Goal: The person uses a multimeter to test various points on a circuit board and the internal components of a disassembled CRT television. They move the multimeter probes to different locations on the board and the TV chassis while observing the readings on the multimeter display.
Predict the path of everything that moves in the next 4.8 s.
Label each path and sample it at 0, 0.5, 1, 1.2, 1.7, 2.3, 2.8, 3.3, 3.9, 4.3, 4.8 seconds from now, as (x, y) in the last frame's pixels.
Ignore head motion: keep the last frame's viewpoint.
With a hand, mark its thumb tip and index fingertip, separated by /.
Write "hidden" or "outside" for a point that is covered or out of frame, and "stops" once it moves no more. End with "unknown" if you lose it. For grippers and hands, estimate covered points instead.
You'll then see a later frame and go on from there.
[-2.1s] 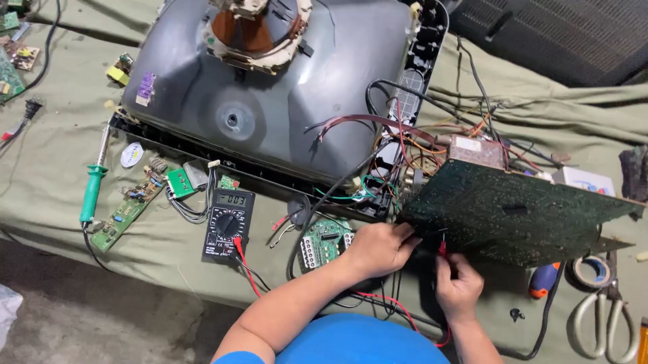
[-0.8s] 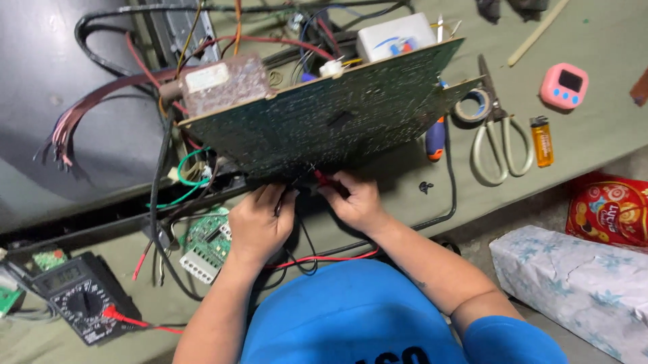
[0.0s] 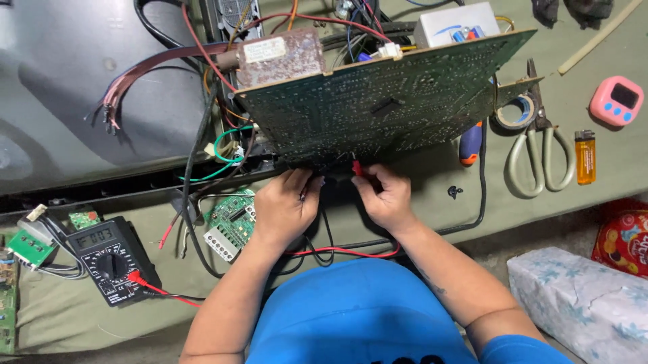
red multimeter probe: (360, 172) (358, 172) (361, 176) (350, 181) (341, 187) (330, 178) (331, 177) (334, 173) (333, 170) (356, 158) (347, 159)
black multimeter probe: (308, 184) (312, 179) (312, 180) (310, 179) (299, 176) (300, 178) (299, 177) (302, 175) (299, 175) (314, 170) (313, 167)
left hand: (318, 178)/(310, 182) (318, 179)/(311, 181) (308, 186)/(310, 180) (304, 189)/(303, 181) (296, 188)/(299, 180) (295, 189)/(296, 181) (296, 188)/(297, 181) (298, 188)/(298, 181) (298, 186)/(296, 177) (303, 186)/(296, 173) (303, 185)/(302, 172)
right hand: (356, 178)/(359, 179) (353, 179)/(359, 179) (352, 187)/(357, 180) (338, 195)/(346, 187) (334, 193)/(332, 184) (324, 190)/(320, 181) (319, 195)/(316, 186) (328, 190)/(325, 178) (327, 183)/(323, 175) (347, 172)/(344, 164) (339, 174)/(340, 162)

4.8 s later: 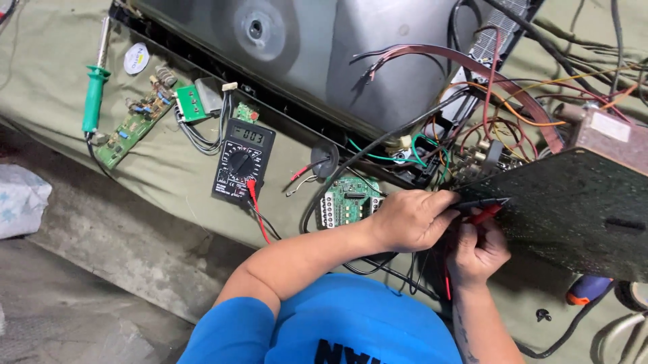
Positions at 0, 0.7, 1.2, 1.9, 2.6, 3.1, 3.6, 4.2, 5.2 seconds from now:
black multimeter probe: (471, 204) (473, 203) (477, 203) (475, 204) (469, 221) (265, 189) (282, 190) (290, 196) (287, 205)
left hand: (450, 212)/(454, 201) (453, 209)/(452, 203) (453, 210)/(453, 202) (455, 210)/(453, 205) (447, 228)/(451, 217) (261, 205)/(263, 194) (277, 202)/(282, 194) (286, 208)/(290, 197) (283, 217)/(281, 203)

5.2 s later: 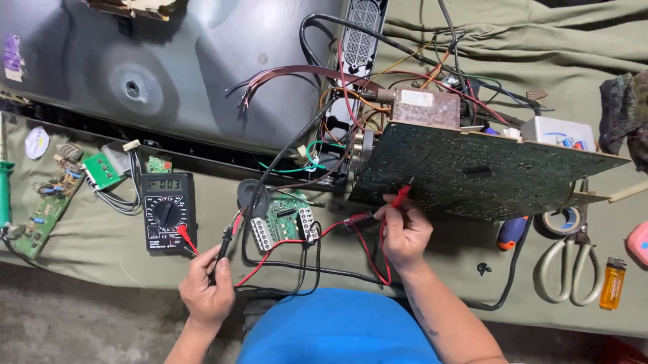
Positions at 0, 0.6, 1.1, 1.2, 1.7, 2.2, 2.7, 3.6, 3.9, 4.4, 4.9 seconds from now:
red multimeter probe: (400, 198) (408, 196) (407, 196) (408, 196) (407, 192) (405, 193) (409, 193) (414, 188) (420, 193) (401, 195) (389, 200)
black multimeter probe: (223, 249) (223, 253) (222, 268) (221, 269) (208, 262) (199, 238) (195, 245) (230, 256) (232, 251) (237, 257) (242, 272)
round rubber anode cap with red wire: (252, 196) (254, 199) (250, 202) (250, 203) (245, 184) stops
left hand: (222, 261)/(215, 248) (224, 261)/(223, 249) (224, 268)/(223, 261) (222, 272)/(220, 265) (206, 267)/(200, 261) (188, 246)/(187, 240) (188, 252)/(184, 246) (226, 258)/(223, 252) (226, 258)/(224, 251) (229, 262)/(230, 254) (240, 278)/(241, 270)
right hand: (391, 211)/(388, 201) (394, 205)/(389, 199) (397, 205)/(392, 197) (399, 205)/(395, 195) (397, 202)/(391, 192) (395, 204)/(391, 193) (399, 203)/(395, 193) (404, 200)/(399, 189) (410, 203)/(404, 191) (391, 207)/(386, 196) (381, 216)/(376, 205)

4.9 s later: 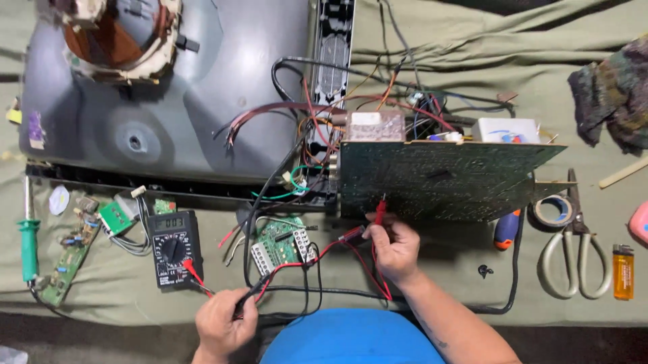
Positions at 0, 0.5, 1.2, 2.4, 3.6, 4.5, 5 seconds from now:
red multimeter probe: (380, 213) (387, 178) (411, 193) (415, 190) (414, 200) stops
black multimeter probe: (250, 293) (327, 198) (373, 191) (353, 188) (369, 196) stops
left hand: (249, 299)/(249, 291) (319, 219)/(332, 199) (362, 207)/(364, 197) (345, 198)/(337, 192) (367, 204)/(363, 195) stops
right hand: (374, 229)/(369, 220) (378, 195)/(372, 171) (403, 212)/(397, 207) (409, 203)/(401, 197) (407, 214)/(403, 208) (407, 218)/(402, 214) (406, 219)/(402, 214)

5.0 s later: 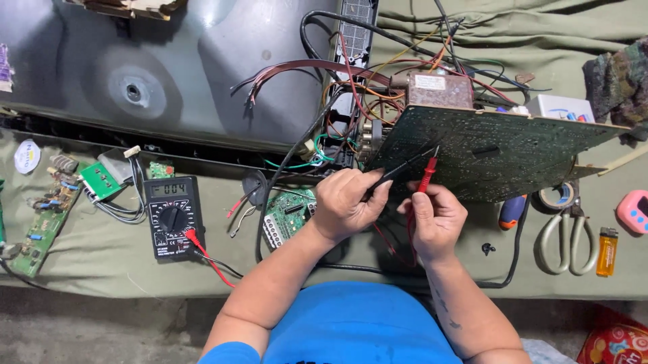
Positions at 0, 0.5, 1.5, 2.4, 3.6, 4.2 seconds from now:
red multimeter probe: (426, 177) (422, 175) (445, 169) (456, 173) (427, 187) (468, 180)
right hand: (417, 195)/(411, 189) (413, 192)/(407, 188) (437, 185)/(430, 180) (447, 188)/(440, 185) (422, 201)/(417, 202) (457, 191)/(447, 191)

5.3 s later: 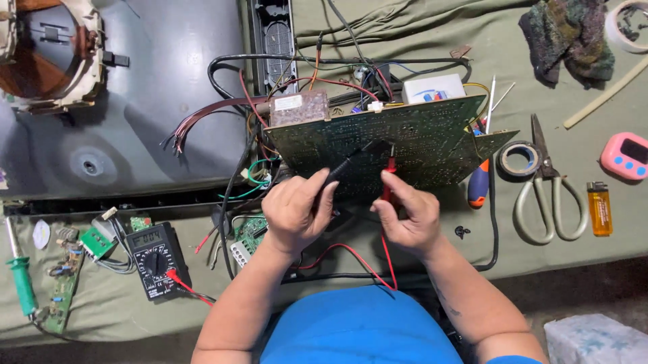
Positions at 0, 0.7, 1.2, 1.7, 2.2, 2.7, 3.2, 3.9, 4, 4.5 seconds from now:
red multimeter probe: (389, 177) (407, 173) (409, 166) (565, 205) (516, 173) (536, 161) (602, 111) (542, 114) (534, 113) hidden
black multimeter probe: (336, 172) (358, 167) (362, 161) (333, 186) (224, 210) (186, 212) (258, 241) (320, 184) (316, 183) (320, 175)
left hand: (332, 183)/(327, 167) (344, 179)/(335, 169) (348, 172)/(341, 158) (318, 201)/(321, 186) (203, 258)/(201, 235) (189, 265)/(157, 237) (227, 268)/(217, 241) (318, 202)/(297, 189) (316, 199)/(296, 186) (334, 181)/(309, 169)
right hand: (376, 202)/(383, 173) (393, 193)/(396, 171) (395, 194)/(394, 176) (569, 223)/(573, 195) (557, 200)/(526, 176) (558, 189)/(554, 152) (591, 113)/(565, 99) (505, 116)/(506, 104) (496, 109)/(501, 102) (429, 106)/(414, 117)

